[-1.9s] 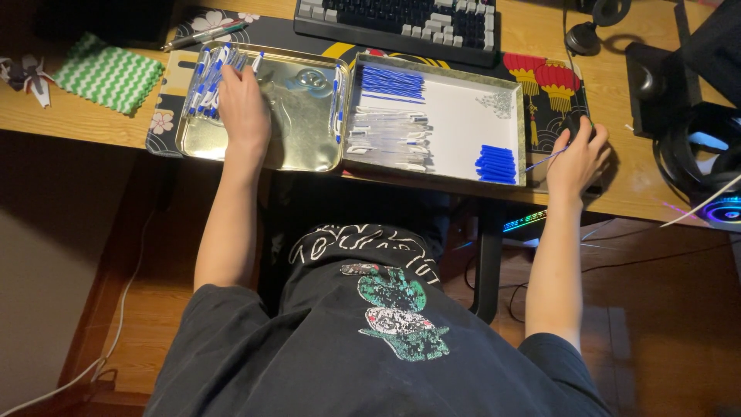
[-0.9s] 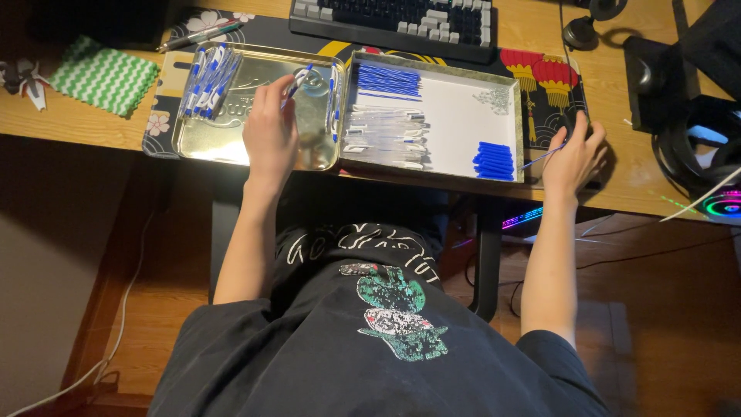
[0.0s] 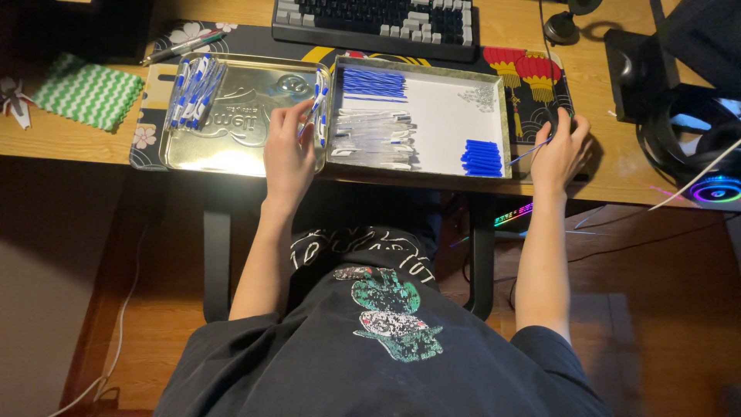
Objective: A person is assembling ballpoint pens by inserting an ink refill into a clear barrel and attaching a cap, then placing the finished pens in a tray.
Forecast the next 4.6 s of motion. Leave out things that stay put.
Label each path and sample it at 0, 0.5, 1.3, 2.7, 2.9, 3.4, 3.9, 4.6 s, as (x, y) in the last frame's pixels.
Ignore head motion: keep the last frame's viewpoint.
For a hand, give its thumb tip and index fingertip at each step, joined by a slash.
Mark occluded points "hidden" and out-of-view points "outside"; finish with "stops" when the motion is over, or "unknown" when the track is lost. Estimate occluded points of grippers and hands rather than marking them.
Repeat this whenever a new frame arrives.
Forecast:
black wired computer mouse: (563, 134) (561, 132) (564, 134) (560, 142) (562, 129) (557, 115) (543, 137) (563, 128)
right hand: (549, 125)/(559, 111) (548, 123)/(564, 105) (548, 125)/(561, 110) (545, 133)/(555, 122) (548, 124)/(561, 107) (542, 110)/(558, 90) (528, 133)/(542, 114) (548, 130)/(565, 114)

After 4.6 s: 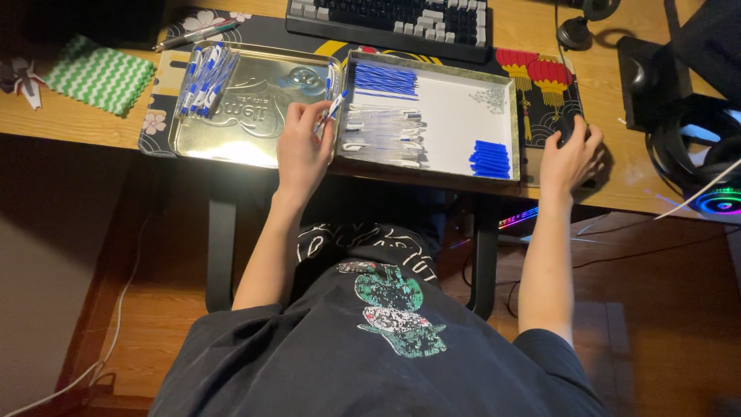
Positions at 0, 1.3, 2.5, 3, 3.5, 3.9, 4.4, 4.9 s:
clear pen barrel with white clip and blue button: (329, 114) (323, 102) (406, 161) (372, 132) (342, 116) stops
thin blue ink refill: hidden hidden hidden (417, 166) (392, 143) (387, 140) stops
left hand: (331, 122)/(332, 105) (325, 108)/(325, 99) (415, 167)/(417, 150) (383, 138)/(380, 120) (353, 120)/(354, 103) (347, 119)/(347, 102) stops
right hand: (557, 135)/(576, 119) (519, 142)/(519, 131) (426, 182)/(423, 172) (553, 110)/(536, 115) (548, 146)/(565, 132) (552, 133)/(568, 115) (553, 140)/(566, 124) (553, 138)/(569, 122)

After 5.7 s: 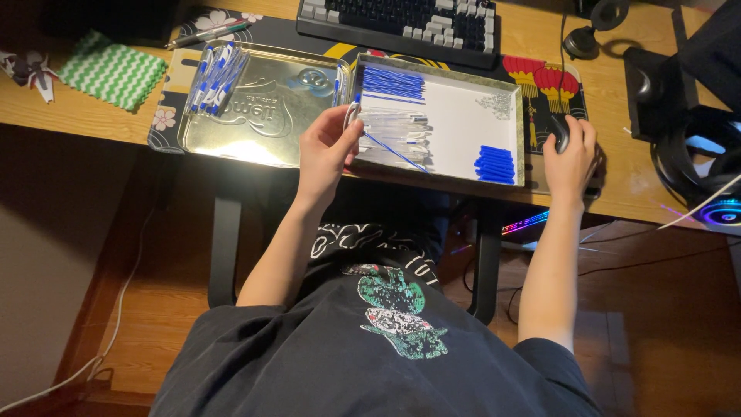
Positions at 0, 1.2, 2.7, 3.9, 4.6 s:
black wired computer mouse: (566, 140) (557, 153) (574, 151) stops
right hand: (551, 137)/(565, 118) (543, 150)/(557, 132) (559, 150)/(578, 133) (552, 143)/(567, 125) (556, 146)/(572, 130)

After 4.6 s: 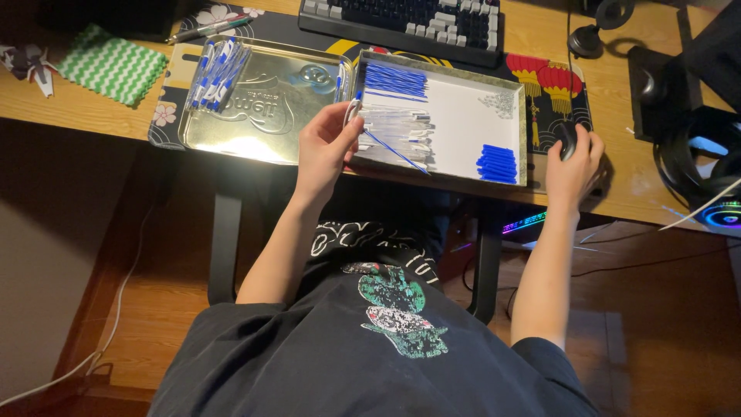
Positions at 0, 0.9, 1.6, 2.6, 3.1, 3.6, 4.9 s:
black wired computer mouse: (573, 147) (575, 163) (569, 146) (564, 140) (564, 142) (557, 145) (557, 147)
left hand: (363, 117)/(360, 103) (348, 114)/(349, 102) (351, 110)/(348, 97) (356, 114)/(353, 102) stops
right hand: (559, 145)/(575, 128) (561, 163)/(578, 147) (556, 146)/(572, 125) (552, 140)/(566, 121) (552, 142)/(567, 122) (543, 144)/(555, 124) (545, 145)/(556, 127)

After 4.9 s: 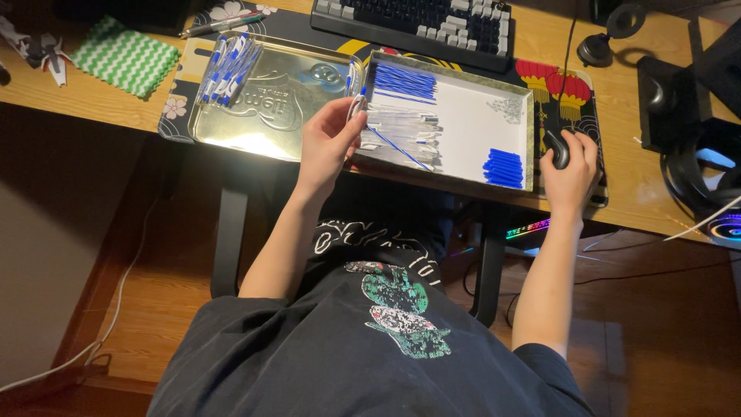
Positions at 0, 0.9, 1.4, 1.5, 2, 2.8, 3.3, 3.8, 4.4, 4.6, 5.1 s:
black wired computer mouse: (564, 153) (571, 141) (578, 149) (581, 150) (584, 153) (562, 149) (561, 150) (561, 152) (560, 159) (560, 157) (559, 152)
right hand: (552, 151)/(564, 132) (559, 138)/(571, 124) (563, 148)/(582, 133) (567, 148)/(583, 134) (571, 153)/(586, 139) (547, 145)/(558, 128) (547, 146)/(557, 128) (547, 147)/(558, 128) (545, 153)/(557, 137) (545, 152)/(555, 136) (545, 145)/(556, 130)

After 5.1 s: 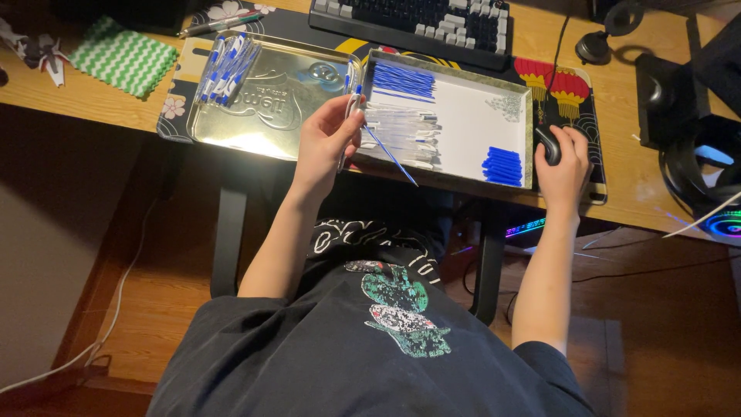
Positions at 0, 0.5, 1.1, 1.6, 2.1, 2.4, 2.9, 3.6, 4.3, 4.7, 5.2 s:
clear pen barrel with white clip and blue button: (350, 117) (351, 118) (358, 119) (413, 154) (421, 167) (424, 177) (399, 146) stops
thin blue ink refill: (391, 155) (390, 158) (394, 161) (442, 199) (484, 179) (486, 182) (445, 130) stops
black wired computer mouse: (556, 149) (570, 141) (577, 138) (572, 148) (572, 148) (572, 148) (572, 148) (552, 140) stops
left hand: (362, 112)/(364, 96) (363, 113)/(364, 98) (370, 118)/(374, 103) (421, 156)/(425, 142) (435, 174)/(440, 161) (439, 185)/(438, 180) (410, 152)/(406, 165) stops
right hand: (542, 143)/(553, 127) (557, 136)/(571, 124) (579, 129)/(582, 119) (424, 196)/(418, 187) (465, 175)/(443, 182) (456, 178)/(443, 183) (581, 133)/(607, 124) (539, 140)/(546, 119) (542, 139)/(554, 121) stops

